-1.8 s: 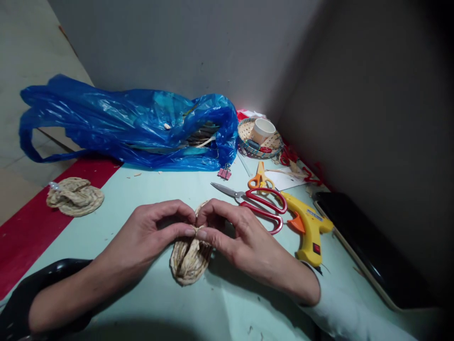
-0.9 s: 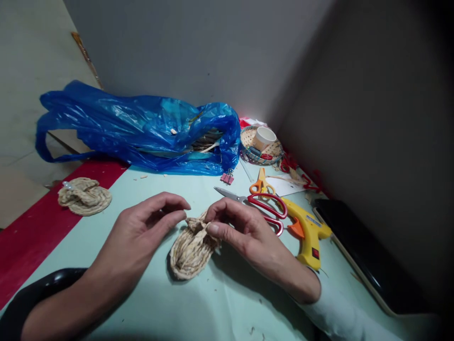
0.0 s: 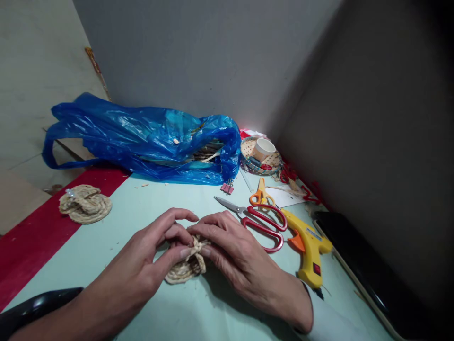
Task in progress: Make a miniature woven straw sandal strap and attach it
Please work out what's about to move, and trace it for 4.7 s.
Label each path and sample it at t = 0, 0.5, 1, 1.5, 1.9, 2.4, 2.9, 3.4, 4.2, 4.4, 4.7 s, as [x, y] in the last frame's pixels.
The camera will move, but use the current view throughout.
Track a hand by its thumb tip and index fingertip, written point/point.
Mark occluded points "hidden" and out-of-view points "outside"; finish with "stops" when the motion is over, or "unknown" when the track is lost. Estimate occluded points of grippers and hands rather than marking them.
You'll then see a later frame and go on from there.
woven straw sandal with loose strap: [190, 259] [193, 266] [197, 254] [200, 260] [198, 269] [200, 268] [199, 251] [208, 218] [211, 224] [216, 215] [217, 214]
left hand: [194, 241]/[195, 223] [186, 216]/[194, 211] [189, 240]/[199, 242] [192, 236]/[202, 242] [191, 244]/[202, 253] [190, 242]/[202, 249] [188, 225]/[188, 213] [199, 226]/[203, 215] [209, 213]/[211, 211] [209, 210]/[203, 200] [210, 213]/[203, 205]
right hand: [201, 248]/[185, 239] [202, 239]/[200, 242] [203, 242]/[204, 250] [204, 246]/[206, 242] [200, 253]/[203, 254] [209, 254]/[207, 247] [221, 243]/[217, 251] [224, 227]/[224, 207] [221, 225]/[211, 222] [225, 216]/[216, 213] [225, 213]/[219, 209]

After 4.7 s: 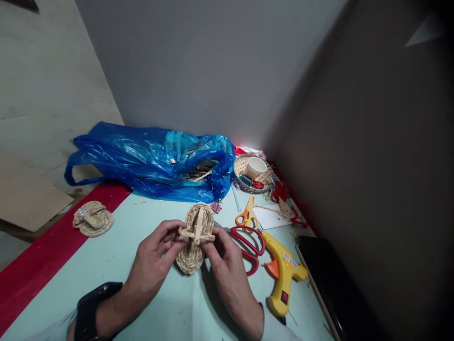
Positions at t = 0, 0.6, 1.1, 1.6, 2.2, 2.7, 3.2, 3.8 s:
woven straw sandal with loose strap: [195, 238] [191, 240] [185, 245] [193, 241] [192, 239] [191, 241] [188, 244] [166, 224]
left hand: [189, 237]/[185, 228] [185, 237]/[179, 234] [187, 244]/[186, 226] [165, 227]/[171, 223] [180, 239]/[175, 237] [181, 244]/[178, 240] [181, 243]/[181, 239] [162, 220]/[161, 213]
right hand: [202, 238]/[199, 233] [200, 241]/[196, 235] [195, 248]/[190, 242] [201, 245]/[198, 242] [202, 247]/[198, 240] [199, 250]/[196, 242] [196, 252]/[194, 251] [238, 246]/[239, 246]

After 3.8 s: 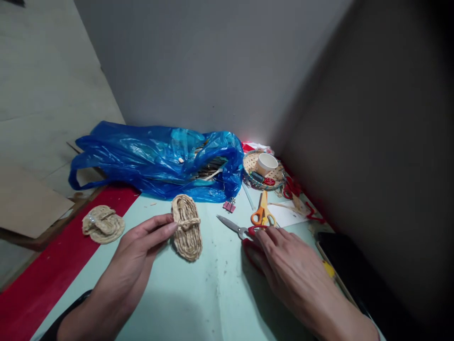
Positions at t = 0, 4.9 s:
woven straw sandal with loose strap: [187, 227] [195, 230]
red-handled scissors: [250, 235] [212, 283]
left hand: [182, 224]/[180, 216] [190, 236]/[171, 220]
right hand: [259, 246]/[259, 247] [209, 304]/[210, 278]

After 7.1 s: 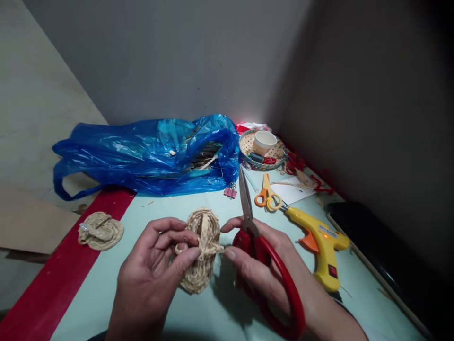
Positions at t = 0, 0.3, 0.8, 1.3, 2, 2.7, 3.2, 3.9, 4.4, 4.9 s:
woven straw sandal with loose strap: [199, 250] [206, 255] [203, 259] [206, 256] [202, 275] [206, 279] [213, 273] [204, 260] [200, 261] [195, 259]
red-handled scissors: [259, 248] [263, 226] [252, 222] [258, 222] stops
left hand: [197, 241]/[182, 229] [198, 241]/[192, 235] [202, 235]/[197, 230] [201, 236]/[188, 221] [224, 266]/[219, 254] [227, 280]/[226, 270] [225, 283]/[224, 280] [218, 269]/[212, 234] [213, 269]/[202, 228] [207, 253]/[203, 239]
right hand: [223, 246]/[223, 234] [237, 231]/[245, 221] [256, 226]/[256, 225] [226, 246]/[229, 252] [227, 271]/[220, 262] [231, 273]/[228, 277] [236, 275]/[246, 285] [224, 259]/[219, 259] [224, 266]/[217, 264] [222, 262]/[216, 246]

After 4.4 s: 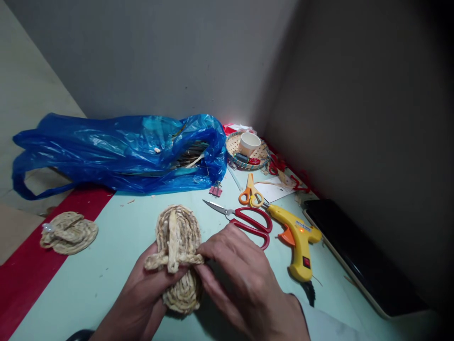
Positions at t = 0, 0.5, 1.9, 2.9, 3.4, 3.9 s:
woven straw sandal with loose strap: [179, 258] [174, 256] [175, 245] [172, 243] [174, 243] [174, 240]
left hand: [192, 265]/[184, 225] [187, 250]/[183, 236] [191, 246]/[183, 222] unknown
right hand: [202, 261]/[195, 260] [201, 257]/[196, 242] [198, 257]/[202, 251] [199, 253]/[193, 250] [202, 250]/[193, 250] [244, 230]/[239, 228]

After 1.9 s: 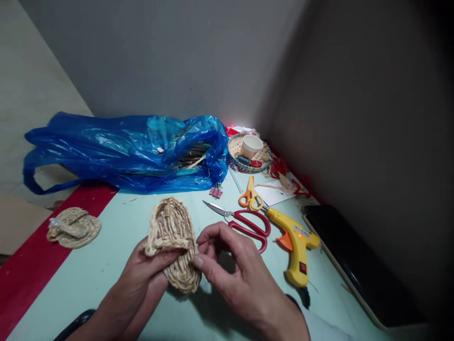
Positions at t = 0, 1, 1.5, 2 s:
right hand: [196, 258]/[199, 252] [197, 254]/[190, 251] [199, 252]/[191, 250] [241, 234]/[236, 231]

